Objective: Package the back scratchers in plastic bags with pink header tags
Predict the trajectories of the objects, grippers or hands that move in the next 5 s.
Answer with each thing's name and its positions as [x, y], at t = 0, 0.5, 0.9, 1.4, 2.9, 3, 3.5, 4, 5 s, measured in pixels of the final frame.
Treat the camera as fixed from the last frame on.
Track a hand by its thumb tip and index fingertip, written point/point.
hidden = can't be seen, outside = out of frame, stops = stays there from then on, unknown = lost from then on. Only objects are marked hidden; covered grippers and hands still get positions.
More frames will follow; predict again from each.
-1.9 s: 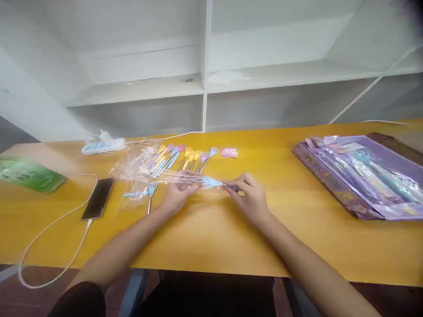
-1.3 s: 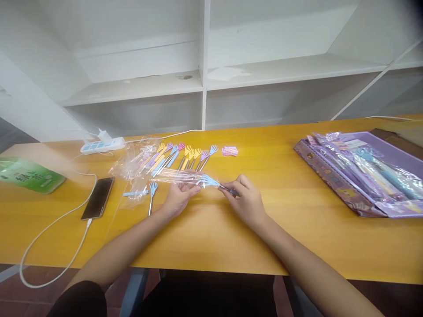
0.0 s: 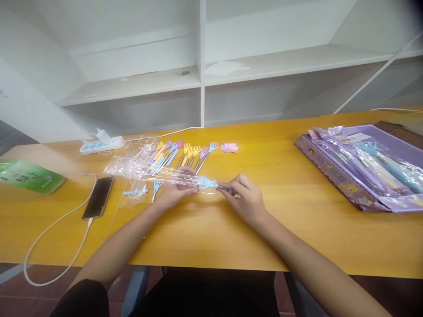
clear plastic bag: [162, 175] [173, 177] [176, 178] [168, 174] [166, 176] [165, 177] [158, 164] [192, 183] [200, 186]
left hand: [197, 192]/[193, 175] [201, 191]/[196, 178] [203, 190]/[197, 177] [196, 182]/[194, 170] [192, 179]/[204, 179] [196, 183]/[206, 182] [205, 190]/[200, 181] [203, 188]/[207, 187] [209, 195]/[207, 196]
right hand: [222, 188]/[219, 186] [223, 188]/[220, 186] [221, 189]/[219, 187] [220, 191]/[217, 189] [219, 193]/[217, 191] [218, 194]/[218, 188] [215, 198]/[216, 185] [213, 196]/[211, 196] [221, 179]/[217, 180]

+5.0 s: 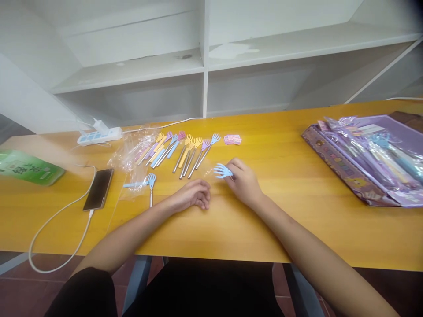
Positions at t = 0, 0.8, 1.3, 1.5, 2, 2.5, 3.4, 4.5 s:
blue back scratcher with blue handle: [227, 173] [239, 183] [222, 172] [221, 176] [219, 179] [218, 181] [217, 181] [206, 177]
clear plastic bag: [202, 178] [172, 167] [151, 171] [151, 173] [155, 173] [158, 174] [164, 176] [168, 162]
left hand: [210, 187]/[208, 188] [208, 187]/[204, 171] [205, 183]/[198, 167] [205, 183]/[197, 166] [206, 186]/[199, 167] [208, 190]/[201, 171] [194, 171]/[211, 172] [204, 178]/[201, 168]
right hand: [224, 171]/[219, 172] [233, 186]/[225, 176] [227, 180]/[220, 184] [226, 180]/[225, 177] [224, 181]/[224, 183] [224, 184]/[224, 184] [224, 184]/[224, 182] [223, 186]/[221, 186]

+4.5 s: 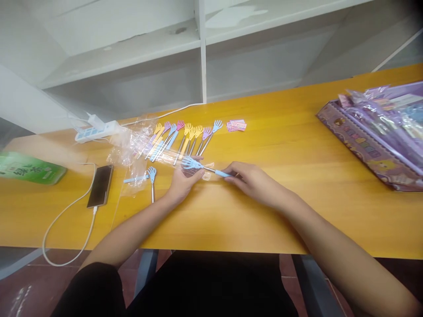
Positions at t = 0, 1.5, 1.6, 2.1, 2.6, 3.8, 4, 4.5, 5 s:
blue back scratcher with blue handle: [208, 169] [193, 163] [195, 167] [197, 167] [196, 161] [197, 161] [197, 162] stops
clear plastic bag: [165, 156] [184, 156] [189, 162] [192, 163] [195, 161] [191, 153] [191, 153] [190, 155] [193, 157]
left hand: [205, 171]/[201, 159] [221, 202]/[221, 196] [223, 204]/[222, 197] [210, 178]/[219, 186] [207, 172]/[209, 170] [213, 181]/[216, 176] [213, 181]/[217, 176] [212, 180]/[215, 176] [216, 185]/[218, 176]
right hand: [226, 178]/[224, 179] [220, 188]/[219, 191] [219, 189]/[220, 189] [222, 186]/[215, 183] [231, 182]/[214, 180] [218, 181]/[222, 183] [220, 181]/[221, 184] [221, 179]/[221, 181] [220, 177]/[217, 174]

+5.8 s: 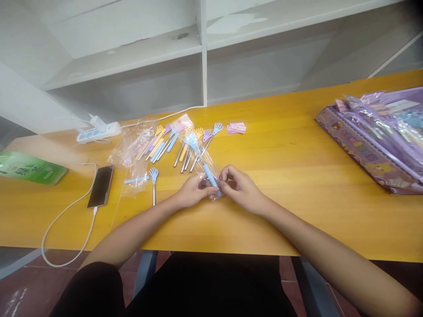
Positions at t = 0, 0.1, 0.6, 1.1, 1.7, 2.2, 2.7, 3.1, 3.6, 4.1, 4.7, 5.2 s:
blue back scratcher with blue handle: [204, 165] [210, 169] [224, 192] [224, 209] [221, 221] [222, 227] [218, 232] [217, 234] [213, 236] [213, 233] [212, 228] [212, 228]
clear plastic bag: [200, 157] [207, 159] [224, 188] [223, 207] [222, 219] [221, 226] [218, 231] [217, 232] [214, 232] [213, 226] stops
pink header tag: [237, 128] [237, 128] [237, 128] [237, 128] [237, 128] [237, 128] [237, 128] [237, 128] [237, 128] [237, 128] [238, 127] [219, 157]
left hand: [220, 190]/[217, 186] [222, 196]/[221, 193] [210, 167]/[205, 160] [210, 168]/[214, 164] [215, 175]/[217, 168] [215, 176]/[212, 175] [217, 178]/[211, 182] [218, 182]/[214, 176] [219, 185]/[222, 185] [215, 180]/[221, 167] [204, 166]/[213, 163] [199, 161]/[214, 162]
right hand: [218, 182]/[224, 182] [218, 179]/[220, 174] [221, 171]/[226, 175] [220, 171]/[218, 163] [217, 177]/[215, 174] [217, 179]/[216, 180] [215, 184]/[217, 185] [218, 180]/[219, 183] [223, 170]/[223, 167] [236, 142]/[236, 135] [240, 131]/[243, 127] [227, 152]/[230, 155]

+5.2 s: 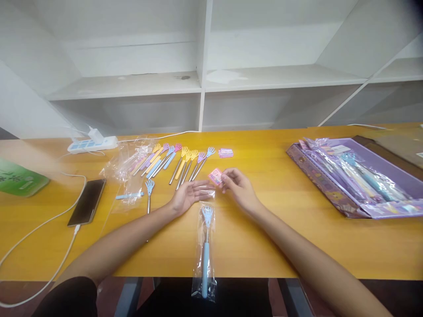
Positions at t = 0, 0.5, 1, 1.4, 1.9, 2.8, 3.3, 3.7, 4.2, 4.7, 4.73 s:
blue back scratcher with blue handle: [206, 248] [206, 248] [206, 248] [208, 251] [209, 253] [208, 249] [209, 250] [209, 251] [220, 252] [218, 248] [218, 248]
clear plastic bag: [206, 243] [206, 243] [206, 243] [209, 245] [210, 246] [208, 244] [210, 245] [210, 247] [219, 248] [218, 244] [218, 244]
pink header tag: [217, 178] [214, 185] [212, 191] [210, 195] [213, 198] [213, 198] [215, 198] [216, 200] [217, 198] [212, 194] [212, 194]
left hand: [197, 180]/[210, 182] [196, 180]/[211, 182] [195, 180]/[212, 183] [196, 181]/[213, 183] [211, 195]/[215, 180] [209, 190]/[209, 190] [211, 194]/[211, 193] [209, 194]/[213, 196] [213, 201]/[207, 203] [212, 198]/[200, 196] [212, 198]/[200, 196]
right hand: [223, 174]/[224, 177] [219, 184]/[220, 186] [218, 188]/[218, 190] [217, 196]/[211, 193] [216, 191]/[216, 181] [217, 192]/[216, 195] [222, 195]/[221, 204] [217, 192]/[228, 193] [215, 194]/[219, 191] [215, 199]/[211, 187] [216, 199]/[211, 187]

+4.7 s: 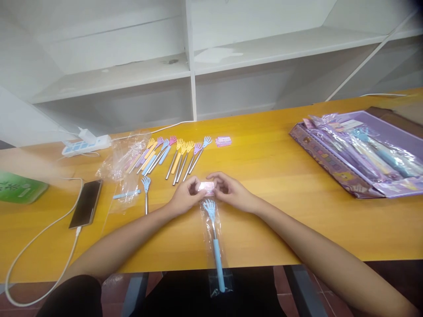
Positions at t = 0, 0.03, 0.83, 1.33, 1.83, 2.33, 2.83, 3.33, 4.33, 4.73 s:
blue back scratcher with blue handle: [215, 242] [215, 242] [212, 220] [276, 165] [377, 153] stops
clear plastic bag: [215, 239] [215, 239] [211, 217] [276, 159] [374, 150] stops
pink header tag: [207, 188] [207, 188] [199, 174] [274, 114] [349, 121] stops
blue back scratcher with bare metal shaft: [200, 154] [200, 154] [200, 154] [200, 154] [200, 154] [200, 154] [200, 154] [209, 159] [235, 158] [241, 159]
blue handle grip: [165, 155] [165, 155] [165, 155] [165, 155] [165, 155] [165, 155] [165, 155] [165, 155] [196, 172] [193, 174]
left hand: [208, 191]/[196, 190] [208, 191]/[196, 190] [196, 176]/[188, 180] [196, 187]/[196, 187] [198, 192]/[199, 191] [198, 195]/[202, 198] [200, 199]/[206, 205] [190, 184]/[197, 187] [190, 174]/[186, 179] [192, 181]/[192, 181]
right hand: [212, 192]/[207, 180] [212, 191]/[207, 179] [208, 204]/[216, 203] [279, 156]/[274, 158] unknown

